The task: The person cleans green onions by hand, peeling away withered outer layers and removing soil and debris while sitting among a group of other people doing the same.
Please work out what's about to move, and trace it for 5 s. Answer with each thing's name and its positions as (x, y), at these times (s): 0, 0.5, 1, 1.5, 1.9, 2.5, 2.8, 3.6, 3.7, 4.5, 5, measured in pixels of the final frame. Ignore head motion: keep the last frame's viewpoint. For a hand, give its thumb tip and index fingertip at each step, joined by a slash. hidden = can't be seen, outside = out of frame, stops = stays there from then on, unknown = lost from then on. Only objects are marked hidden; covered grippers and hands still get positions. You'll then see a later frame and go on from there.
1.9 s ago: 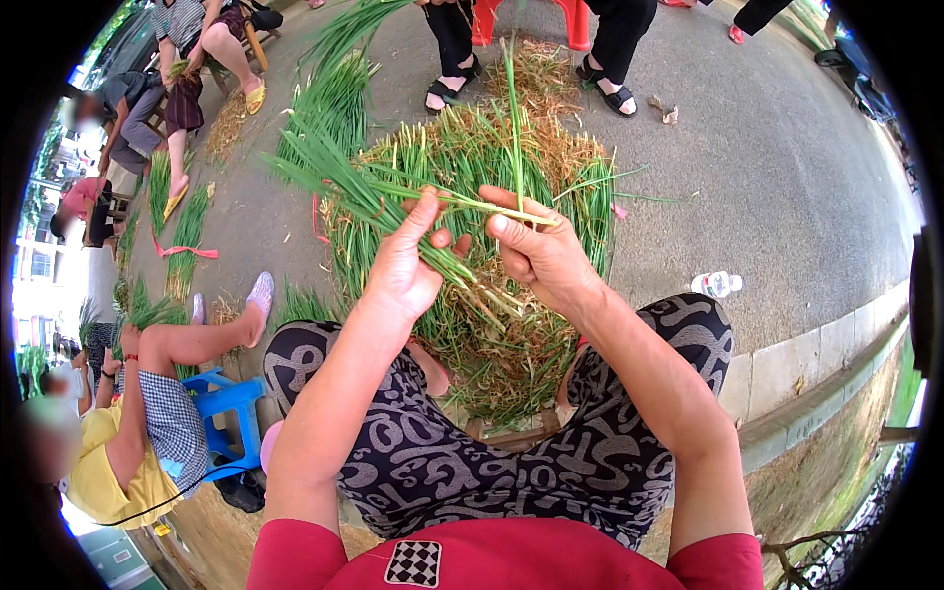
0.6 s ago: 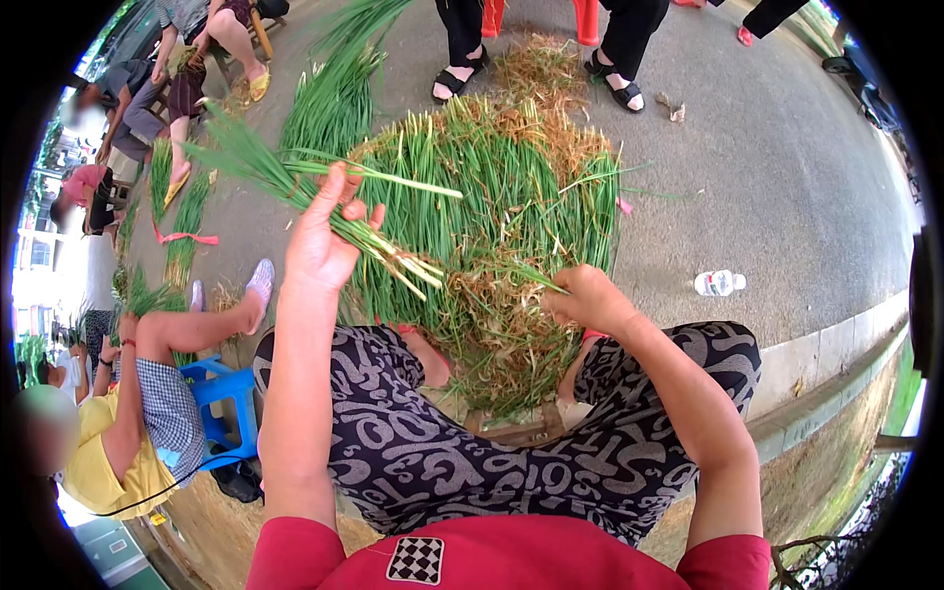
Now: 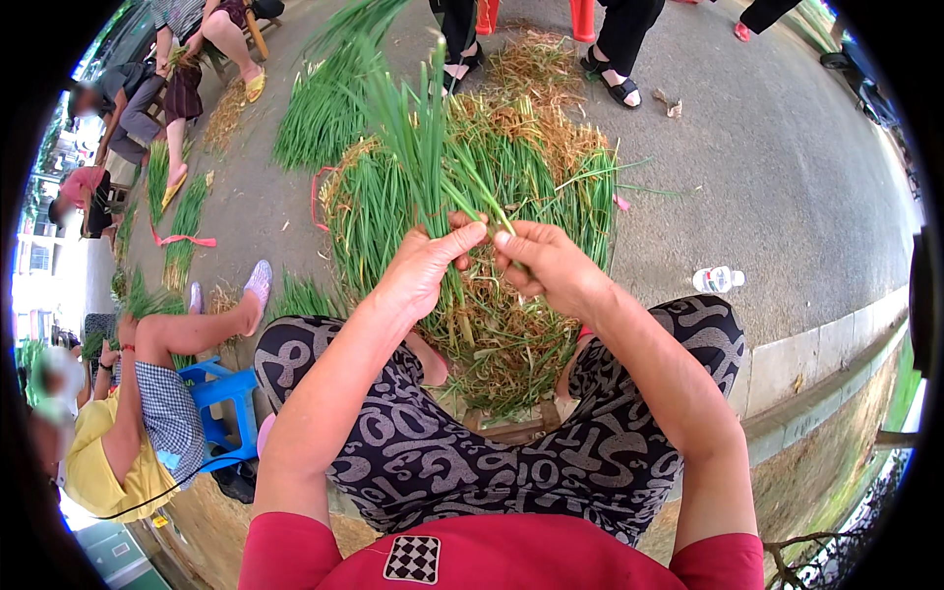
bunch of green onions: (429, 204) (411, 211) (434, 226) (356, 225) (437, 222) (465, 223) (441, 237) (453, 221) (460, 221) (378, 237) (456, 228)
small bunch of green onions: (484, 195) (535, 186) (511, 198) (566, 169) (552, 170) (558, 167) (601, 153) (564, 162) (556, 161) (626, 147) (565, 153)
left hand: (479, 227)/(477, 219) (439, 197)/(441, 175) (460, 214)/(466, 194) (382, 198)/(376, 186) (470, 218)/(477, 209) (499, 248)/(496, 242) (467, 244)/(465, 256) (479, 216)/(510, 210) (487, 222)/(521, 220) (404, 221)/(415, 213) (494, 244)/(493, 238)
right hand: (501, 233)/(487, 244) (516, 226)/(503, 231) (497, 248)/(496, 239) (544, 204)/(552, 198) (525, 209)/(533, 203) (537, 190)/(543, 196) (586, 163)/(598, 171) (548, 180)/(547, 183) (540, 186)/(539, 189) (607, 152)/(615, 163) (537, 187)/(545, 193)

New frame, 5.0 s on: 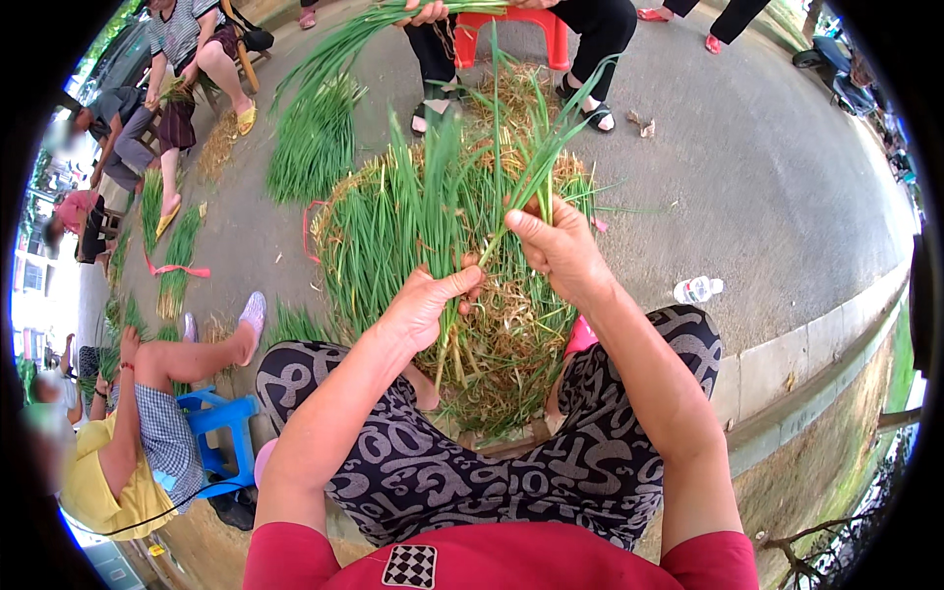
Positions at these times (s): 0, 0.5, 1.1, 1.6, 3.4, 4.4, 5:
bunch of green onions: (441, 254) (427, 259) (442, 241) (465, 218) (457, 352) (396, 198) (368, 202)
small bunch of green onions: (537, 180) (545, 179) (520, 198) (566, 192) (589, 137) (530, 125) (513, 132)
left hand: (476, 267)/(476, 262) (454, 247)/(465, 260) (476, 233)/(476, 231) (505, 227)/(506, 222) (487, 361)/(479, 370) (396, 185)/(392, 147) (390, 197)/(371, 165)
right hand: (513, 213)/(521, 218) (521, 212)/(524, 217) (513, 230)/(500, 234) (535, 230)/(537, 225) (580, 148)/(570, 154) (513, 154)/(492, 140) (496, 170)/(481, 151)

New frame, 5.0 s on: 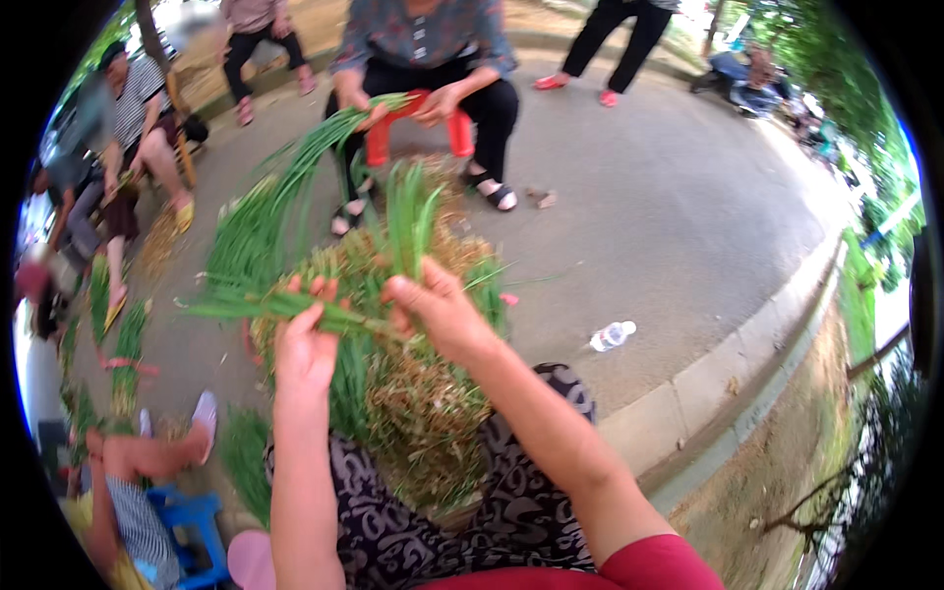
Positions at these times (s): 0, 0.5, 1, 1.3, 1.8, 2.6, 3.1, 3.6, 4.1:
bunch of green onions: (302, 310) (302, 312) (335, 316) (313, 300) (309, 309) (264, 312) (302, 300) (279, 310) (286, 314)
small bunch of green onions: (409, 243) (394, 264) (379, 275) (386, 277) (386, 274) (426, 273) (370, 279) (380, 285) (408, 286)
left hand: (319, 304)/(302, 277) (322, 306)/(312, 280) (341, 305)/(336, 285) (340, 304)/(330, 276) (329, 300)/(319, 279) (278, 297)/(266, 279) (348, 301)/(337, 287) (305, 295)/(296, 286) (303, 299)/(296, 287)
right hand: (398, 277)/(386, 261) (384, 308)/(387, 301) (372, 325)/(372, 311) (374, 324)/(375, 311) (379, 325)/(380, 313) (421, 316)/(424, 312) (363, 335)/(372, 322) (394, 347)/(397, 337) (417, 329)/(423, 322)

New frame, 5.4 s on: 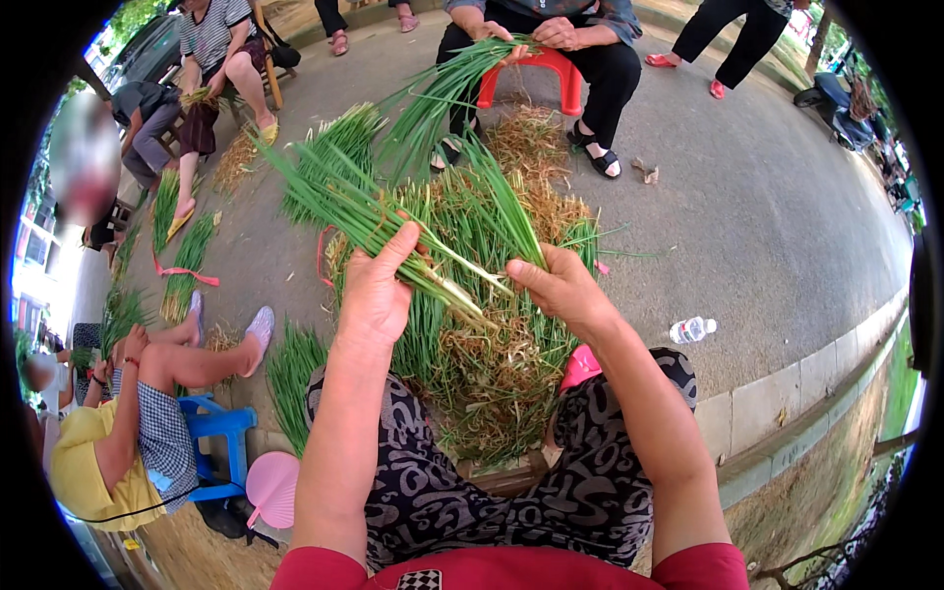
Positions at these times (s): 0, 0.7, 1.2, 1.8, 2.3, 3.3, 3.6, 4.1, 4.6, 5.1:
bunch of green onions: (381, 236) (396, 247) (416, 247) (436, 244) (423, 253) (454, 256) (456, 269) (422, 265) (430, 261) (454, 260)
small bunch of green onions: (513, 218) (539, 227) (495, 217) (511, 200) (570, 195) (558, 191) (567, 192) (572, 204) (568, 209) (508, 222)
left hand: (411, 226)/(404, 216) (427, 241)/(417, 230) (463, 255)/(452, 236) (488, 277)/(481, 265) (460, 262)/(456, 256) (495, 285)/(501, 267) (489, 281)/(495, 273) (443, 253)/(453, 249) (447, 256)/(456, 234) (477, 268)/(489, 256)
right hand: (511, 262)/(519, 278) (522, 273)/(530, 277) (492, 275)/(494, 271) (502, 253)/(498, 253) (552, 206)/(545, 203) (546, 210)/(537, 214) (556, 203)/(544, 205) (565, 208)/(556, 210) (544, 229)/(531, 224) (488, 278)/(482, 269)

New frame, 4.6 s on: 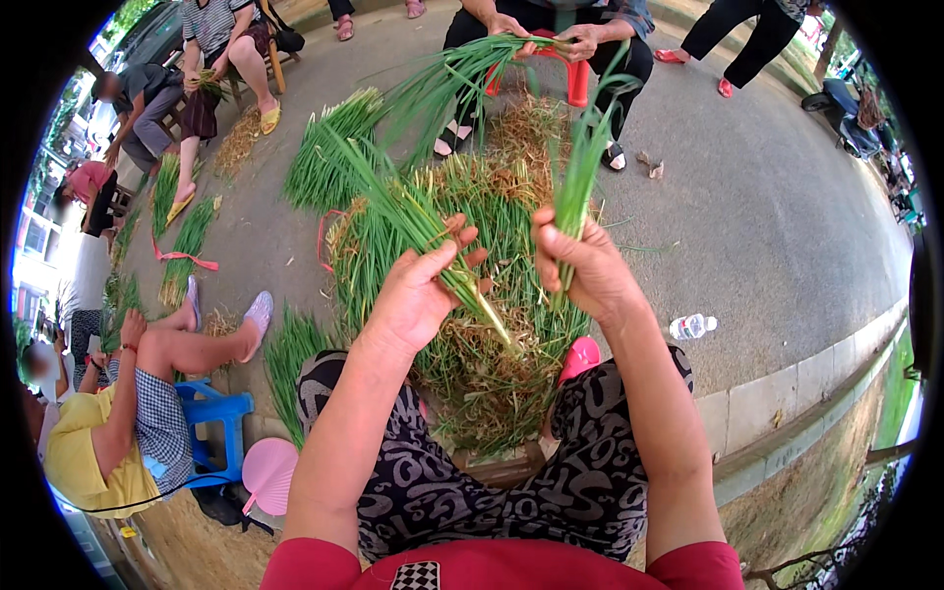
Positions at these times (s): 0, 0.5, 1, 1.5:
bunch of green onions: (434, 248) (458, 246) (450, 263) (385, 242)
small bunch of green onions: (575, 199) (514, 210) (539, 199) (553, 202)
left hand: (451, 242)/(460, 221) (482, 256)/(494, 244) (463, 250)/(466, 239) (392, 221)/(395, 205)
right hand: (551, 218)/(537, 212) (493, 266)/(486, 256) (515, 248)/(516, 244) (533, 232)/(536, 237)

